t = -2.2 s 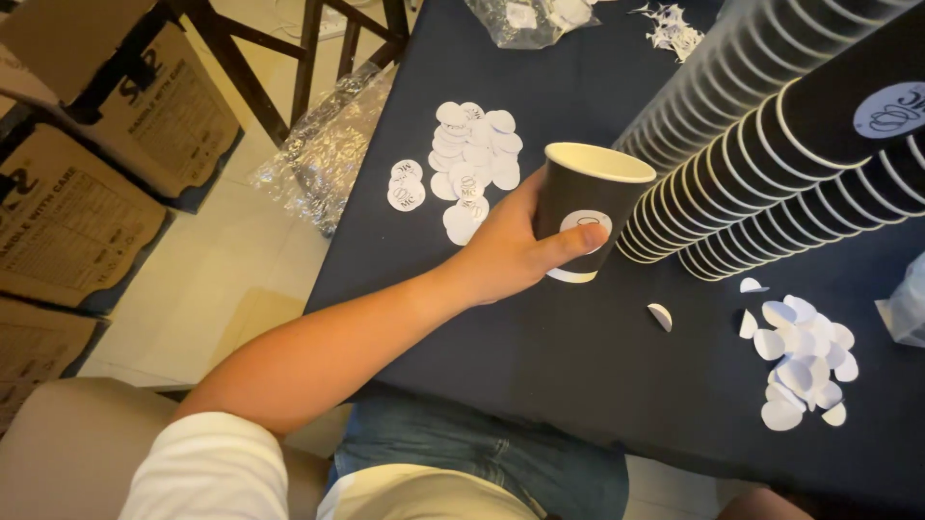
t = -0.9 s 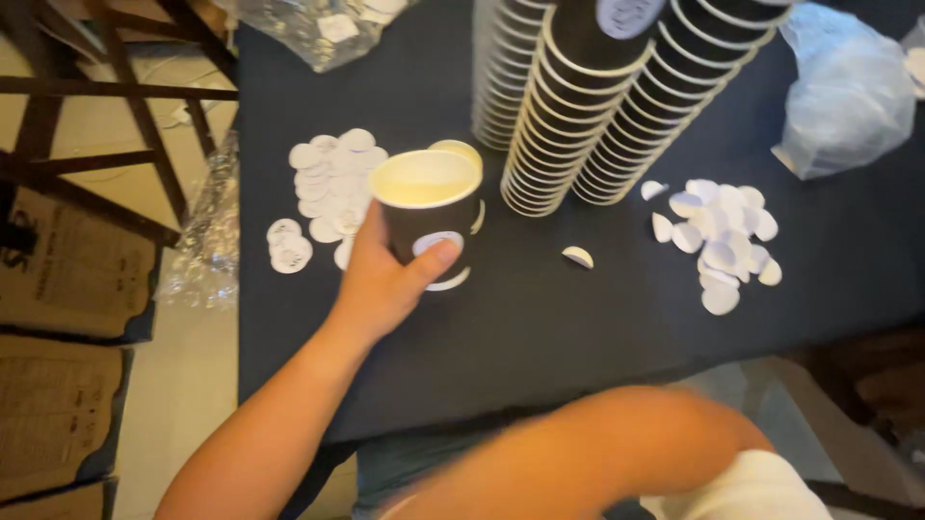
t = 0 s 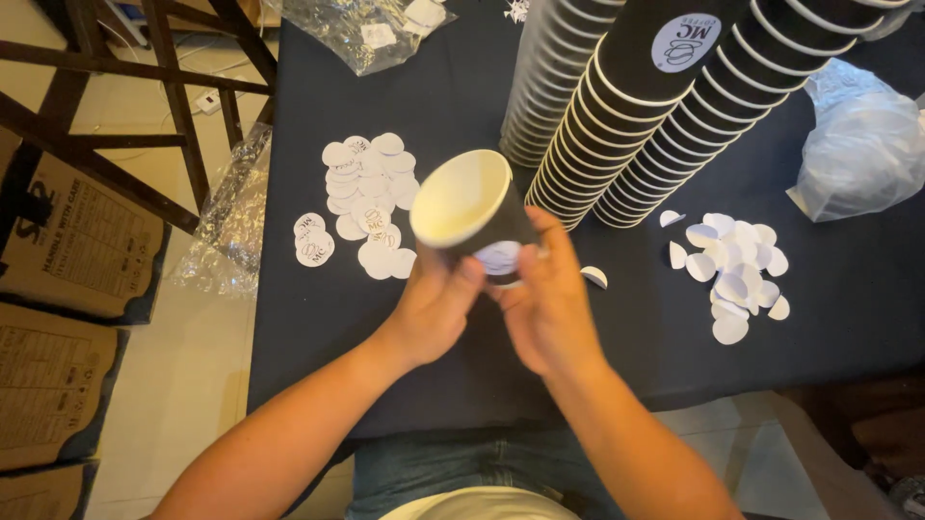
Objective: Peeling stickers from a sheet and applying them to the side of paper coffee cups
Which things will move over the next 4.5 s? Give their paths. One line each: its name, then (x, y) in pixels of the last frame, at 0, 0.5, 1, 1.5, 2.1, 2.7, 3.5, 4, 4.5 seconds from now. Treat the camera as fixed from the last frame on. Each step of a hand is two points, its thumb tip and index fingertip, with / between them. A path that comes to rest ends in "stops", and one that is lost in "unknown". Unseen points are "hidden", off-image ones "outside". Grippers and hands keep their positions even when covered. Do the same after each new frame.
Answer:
black paper cup with logo sticker: (478, 224) (768, 4) (673, 19) (683, 19) stops
plain black paper cup: (465, 193) (465, 193) (477, 219) (484, 259) (544, 267) (672, 181) (491, 214) (484, 212) (499, 184)
plain black paper cup: (399, 249) (399, 249) (475, 259) (465, 288) (485, 277) (479, 211) (469, 254) stops
round white logo sticker: hidden hidden hidden hidden hidden hidden hidden (395, 254) (463, 215)
left hand: (477, 257)/(461, 192) (493, 246)/(420, 156) (503, 256)/(471, 193) (503, 297)/(506, 199) (498, 302)/(486, 239) (439, 222)/(441, 185) (486, 264)/(475, 178) (402, 273)/(393, 241) (447, 223)/(451, 223)
right hand: (524, 246)/(523, 216) (826, 61)/(826, 80) outside (489, 283)/(495, 207) (564, 264)/(558, 227) (711, 191)/(702, 136) (496, 222)/(497, 146) (467, 223)/(478, 181) (490, 246)/(492, 215)

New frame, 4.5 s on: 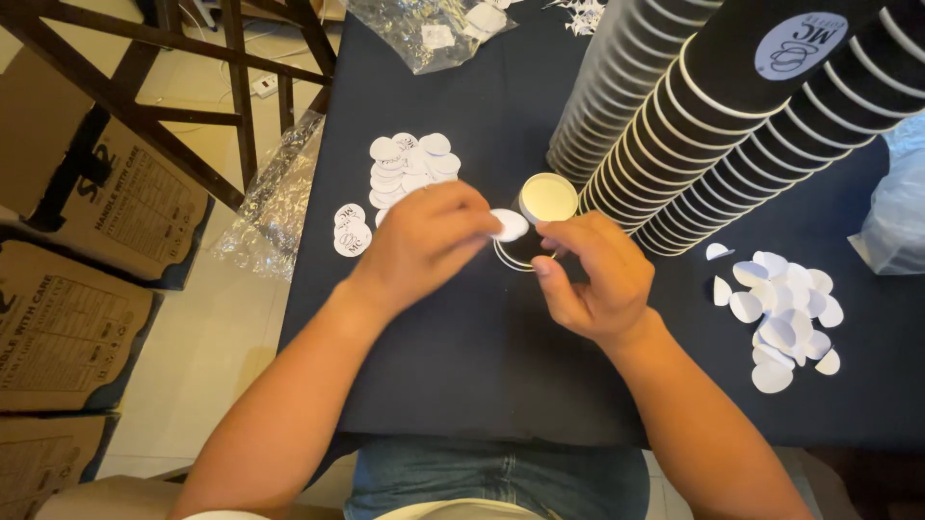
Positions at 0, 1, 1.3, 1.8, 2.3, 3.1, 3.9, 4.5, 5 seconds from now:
round white logo sticker: (507, 224) (529, 249) (539, 234) (523, 225) stops
left hand: (490, 230)/(494, 231) (525, 273)/(530, 245) (531, 252)/(525, 201) (499, 229)/(499, 203) (520, 238)/(519, 198) (518, 239)/(517, 205) (516, 238)/(518, 212) (515, 237)/(518, 214) (517, 237)/(522, 221)
right hand: (532, 259)/(537, 227) (534, 273)/(527, 215) (539, 233)/(542, 200) (535, 222)/(549, 209) (530, 225)/(537, 211) (526, 233)/(529, 227) stops

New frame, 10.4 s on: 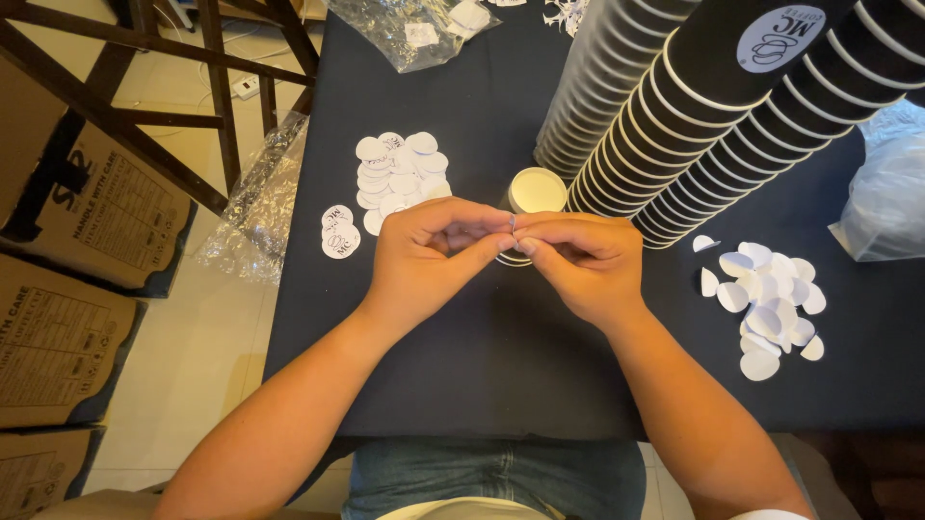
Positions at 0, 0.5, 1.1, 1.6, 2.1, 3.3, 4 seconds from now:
round white logo sticker: (513, 230) (513, 230) (512, 229) (513, 229) (514, 230) (539, 270) (541, 266)
left hand: (510, 241)/(509, 216) (510, 242)/(509, 216) (511, 240)/(509, 215) (510, 240)/(509, 215) (511, 241)/(510, 216) (533, 299)/(532, 262) (530, 286)/(534, 255)
right hand: (519, 239)/(520, 238) (520, 239)/(520, 238) (519, 240)/(519, 237) (519, 241)/(519, 238) (522, 239)/(523, 237) (540, 278)/(548, 285) (540, 269)/(550, 277)

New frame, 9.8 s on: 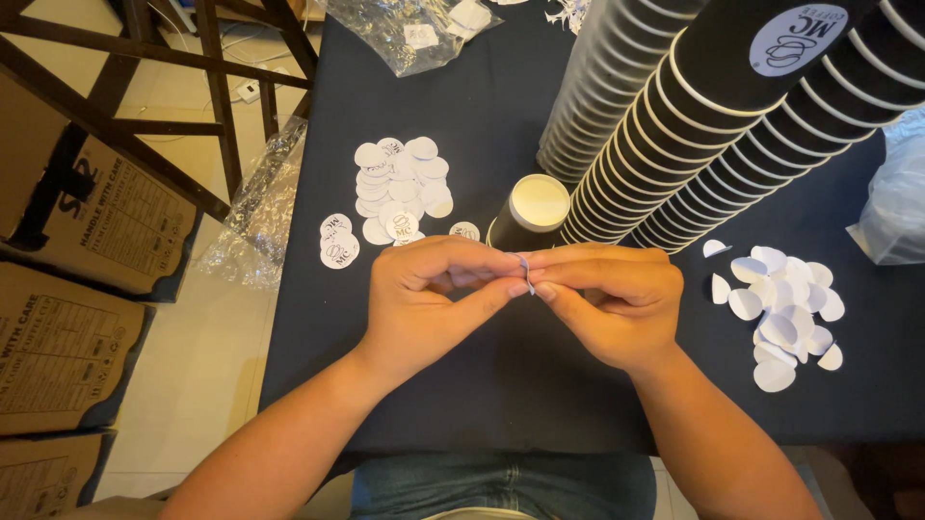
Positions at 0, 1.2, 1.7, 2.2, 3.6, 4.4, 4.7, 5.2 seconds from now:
round white logo sticker: (526, 272) (528, 274) (529, 272) (527, 270) (518, 257) (503, 277) (510, 253) (526, 260)
left hand: (522, 285)/(520, 262) (523, 287)/(521, 264) (528, 296)/(523, 266) (527, 296)/(521, 264) (518, 275)/(515, 257) (499, 265)/(506, 248) (499, 242)/(511, 203) (512, 268)/(518, 243)
right hand: (535, 282)/(533, 278) (538, 287)/(541, 284) (531, 284)/(539, 283) (529, 281)/(538, 280) (525, 269)/(530, 275) (520, 278)/(529, 252) (516, 295)/(544, 235) (552, 245)/(572, 206)

